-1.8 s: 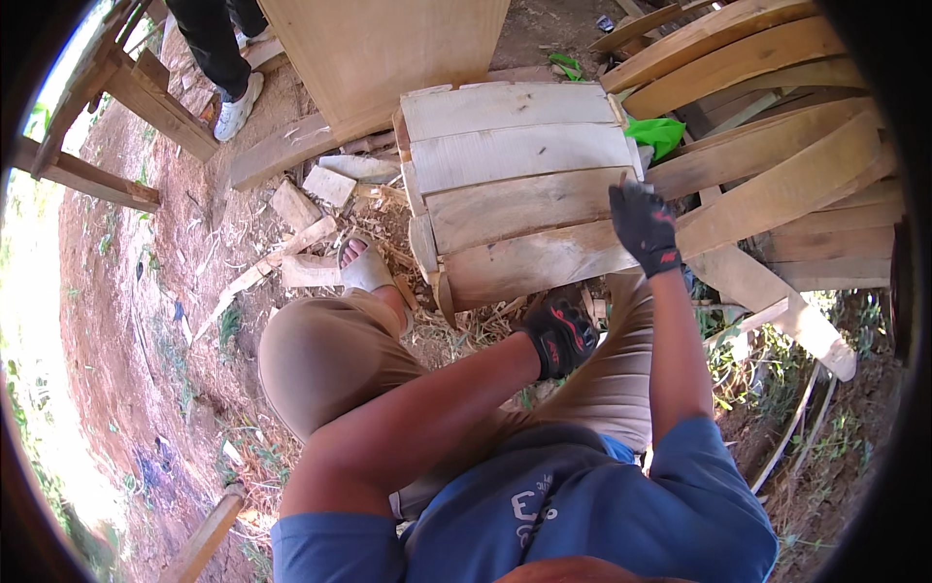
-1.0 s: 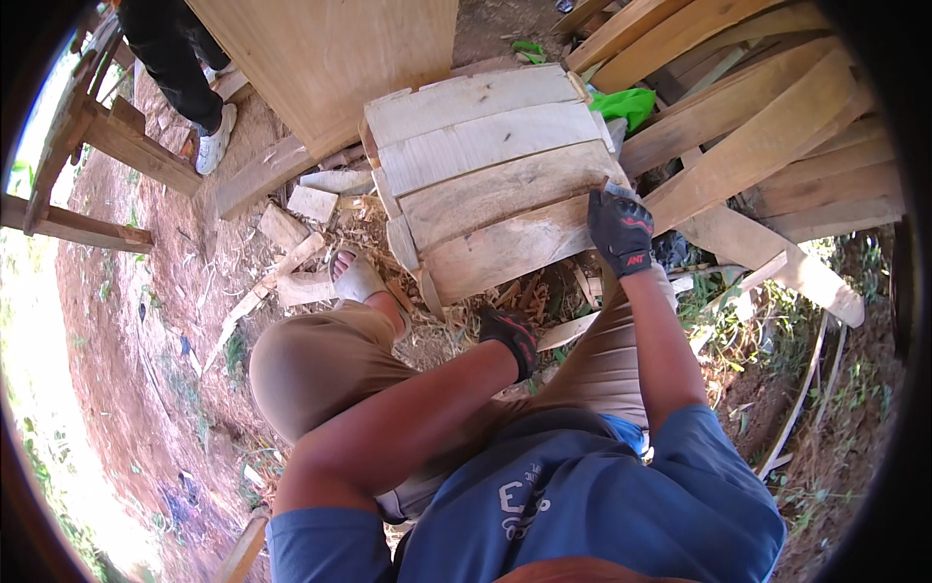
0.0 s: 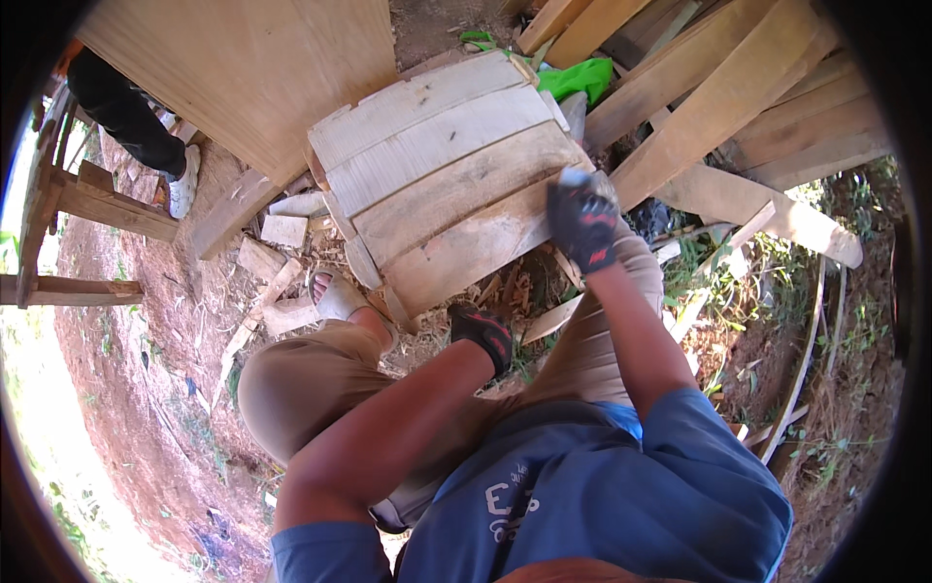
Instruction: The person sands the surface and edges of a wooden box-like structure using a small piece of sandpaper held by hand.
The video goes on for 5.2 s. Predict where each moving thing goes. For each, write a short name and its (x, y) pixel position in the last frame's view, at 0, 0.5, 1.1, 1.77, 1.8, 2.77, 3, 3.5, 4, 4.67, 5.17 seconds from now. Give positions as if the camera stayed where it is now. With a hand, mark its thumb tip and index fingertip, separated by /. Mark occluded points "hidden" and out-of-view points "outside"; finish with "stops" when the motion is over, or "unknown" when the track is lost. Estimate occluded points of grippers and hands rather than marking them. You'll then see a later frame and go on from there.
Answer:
small piece of sandpaper: (575, 178) (591, 168) (600, 158) (587, 156) (587, 160) (597, 157) (606, 174) (609, 161) (600, 183) (602, 148) (584, 137)
left hand: (495, 349)/(494, 338) (496, 332)/(492, 322) (544, 275)/(553, 231) (519, 245)/(533, 190) (519, 244)/(534, 190) (515, 245)/(531, 190) (513, 246)/(531, 191) (514, 239)/(531, 192) (516, 250)/(532, 192) (515, 247)/(531, 191) (518, 242)/(533, 191)
right hand: (562, 190)/(573, 186) (566, 189)/(572, 186) (577, 168)/(585, 177) (573, 158)/(580, 171) (572, 158)/(580, 170) (581, 162)/(585, 175) (585, 177)/(590, 179) (597, 164)/(600, 173) (606, 181)/(606, 199) (591, 154)/(595, 166) (581, 140)/(587, 150)

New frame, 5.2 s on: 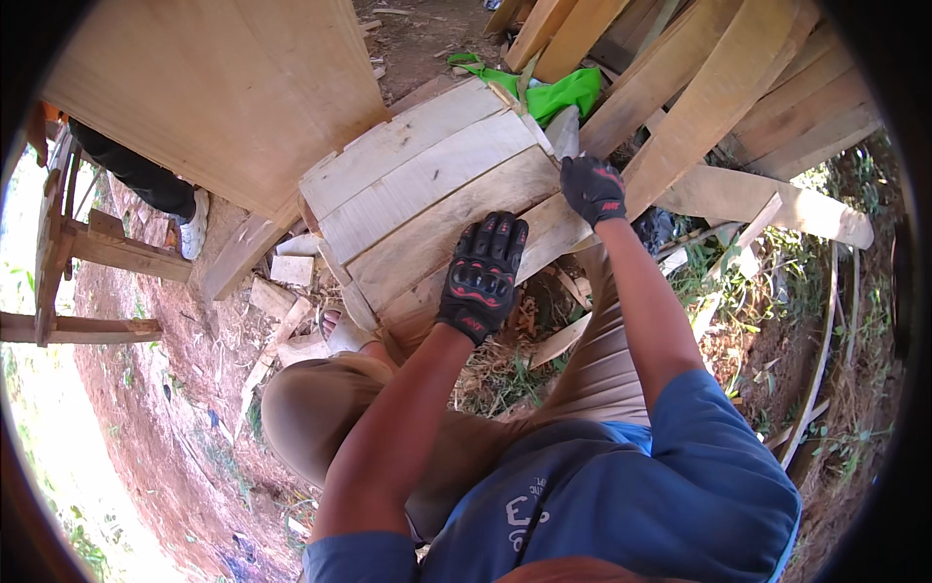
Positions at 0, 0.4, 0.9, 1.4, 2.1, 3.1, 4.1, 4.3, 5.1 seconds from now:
small piece of sandpaper: (574, 156) hidden hidden hidden (573, 153) (574, 161) (566, 156) (567, 155) (503, 155)
left hand: (510, 274)/(520, 223) (528, 266)/(523, 221) (523, 255)/(524, 216) (524, 256)/(521, 211) (518, 278)/(516, 221) (514, 289)/(517, 225) (511, 279)/(515, 222) (511, 279)/(514, 222) (494, 335)/(485, 256)
right hand: (570, 160)/(579, 169) (573, 142)/(572, 134) (561, 136)/(556, 121) (563, 151)/(561, 138) (553, 157)/(564, 169) (553, 163)/(557, 177) (544, 161)/(551, 171) (545, 161)/(554, 169) (487, 172)/(492, 172)

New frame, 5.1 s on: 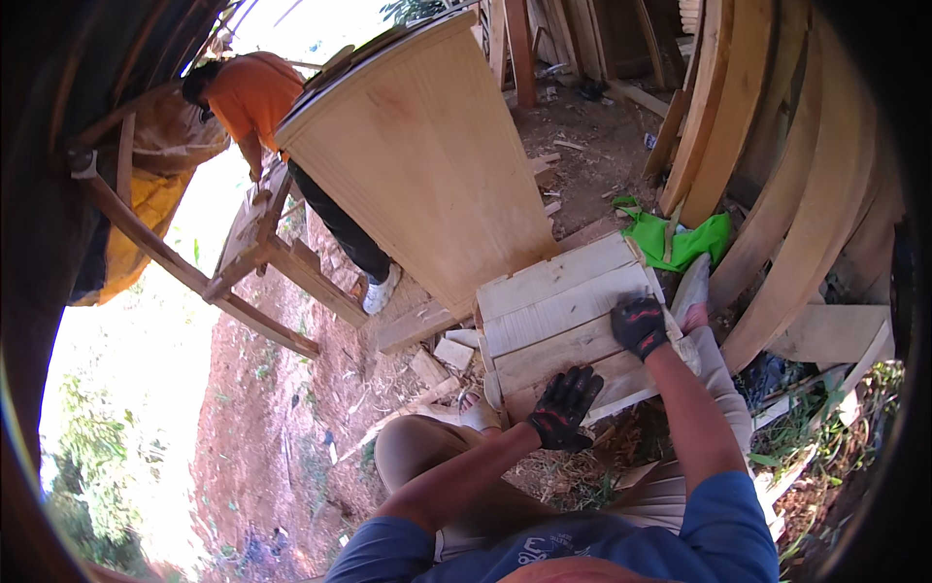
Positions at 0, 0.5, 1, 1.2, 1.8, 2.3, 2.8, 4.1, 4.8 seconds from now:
small piece of sandpaper: (632, 299) (621, 306) (631, 292) (617, 308) (646, 294) (643, 310) (650, 289) (653, 294) (610, 283)
left hand: (588, 442)/(597, 378) (573, 454)/(580, 384) (573, 451)/(581, 381) (577, 448)/(584, 380) (584, 442)/(595, 380) (604, 410)/(613, 367) (613, 408)/(622, 390) (606, 403)/(624, 380) (609, 407)/(624, 381)
right hand: (617, 312)/(622, 312) (611, 320)/(612, 324) (611, 314)/(613, 318) (611, 315)/(614, 319) (628, 306)/(635, 312) (623, 316)/(637, 324) (629, 303)/(643, 308) (634, 307)/(646, 310) (594, 294)/(608, 298)

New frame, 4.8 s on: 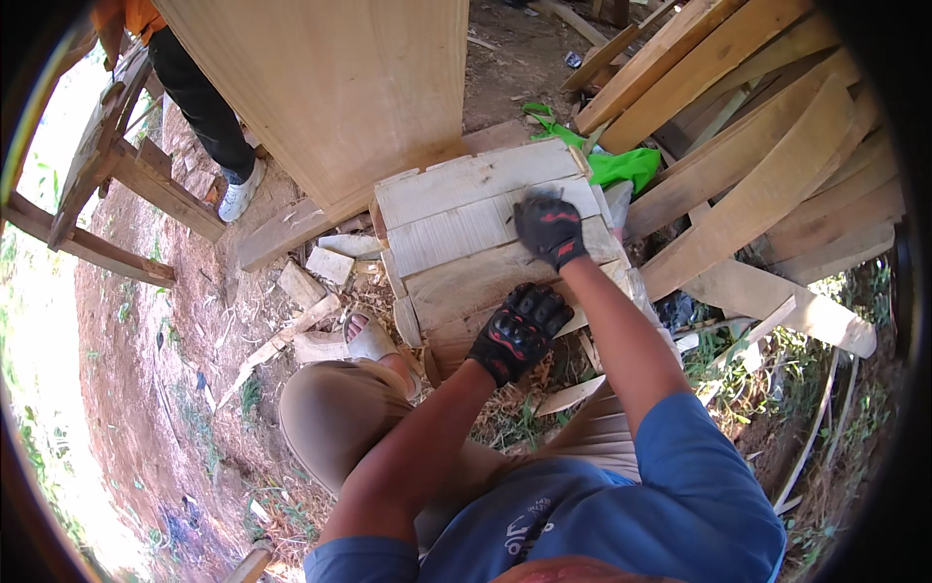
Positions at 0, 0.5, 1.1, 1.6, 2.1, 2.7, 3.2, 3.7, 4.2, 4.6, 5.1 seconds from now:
small piece of sandpaper: (543, 194) (548, 193) (553, 192) (525, 131) (550, 179) (547, 185) (545, 190) (521, 133) (523, 159) (490, 178) (420, 183)
right hand: (523, 203)/(537, 210) (513, 138)/(524, 144) (528, 203)/(540, 210) (508, 143)/(520, 152) (525, 189)/(537, 198) (503, 145)/(516, 152) (524, 204)/(538, 208) (502, 146)/(516, 154) (497, 174)/(513, 182) (469, 199)/(485, 203) (404, 208)/(419, 206)

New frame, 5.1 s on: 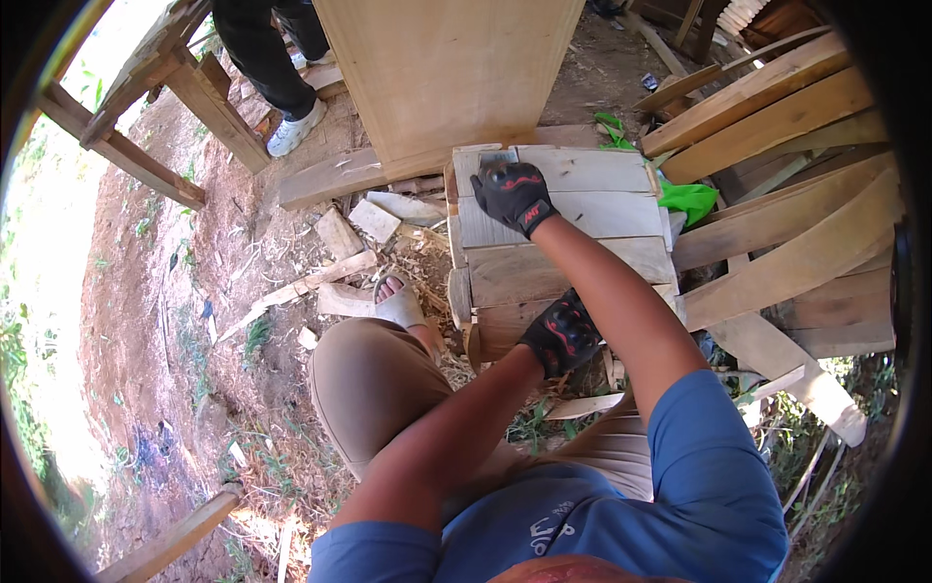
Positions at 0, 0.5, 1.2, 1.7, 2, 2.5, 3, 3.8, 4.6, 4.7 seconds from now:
small piece of sandpaper: (497, 160) (494, 137) (478, 190) (469, 130) (478, 168) (474, 173) (475, 149) (476, 182) stops
left hand: (603, 338)/(617, 314) (594, 328)/(610, 317) (597, 330)/(608, 311) (601, 337)/(611, 308) (600, 329)/(610, 305) (603, 335)/(617, 311) (578, 305)/(597, 300) (592, 301)/(610, 302) (605, 333)/(616, 316) (605, 335)/(612, 317)
right hand: (475, 180)/(489, 182) (467, 151)/(478, 157) (452, 211)/(469, 218) (442, 146)/(455, 151) (448, 185)/(463, 190) (449, 191)/(466, 194) (449, 167)/(464, 171) (455, 210)/(459, 214) (449, 210)/(464, 212) (450, 202)/(465, 206)

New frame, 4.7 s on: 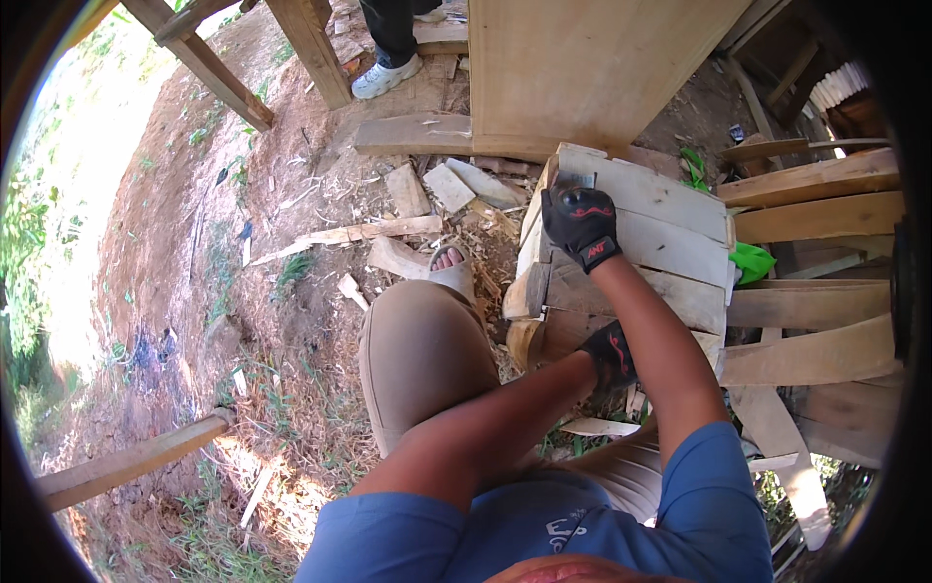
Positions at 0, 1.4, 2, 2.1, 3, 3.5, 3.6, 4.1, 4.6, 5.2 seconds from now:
small piece of sandpaper: (575, 181) (583, 153) (637, 181) (622, 160) (561, 144) (559, 136) (555, 142) (585, 188) (599, 164) (620, 146)
left hand: (649, 366)/(658, 350) (647, 362)/(666, 354) (648, 363)/(668, 339) (649, 364)/(668, 344) (633, 327)/(648, 332) (636, 313)/(658, 316) (633, 314)/(655, 316) (645, 372)/(661, 344) (641, 368)/(653, 350) (644, 372)/(663, 344)
right hand: (546, 194)/(558, 202) (558, 172)/(564, 175) (610, 184)/(619, 196) (599, 162)/(609, 173) (533, 167)/(536, 170) (530, 154)/(534, 153) (525, 162)/(530, 161) (565, 204)/(568, 210) (576, 174)/(578, 175) (600, 156)/(602, 162)

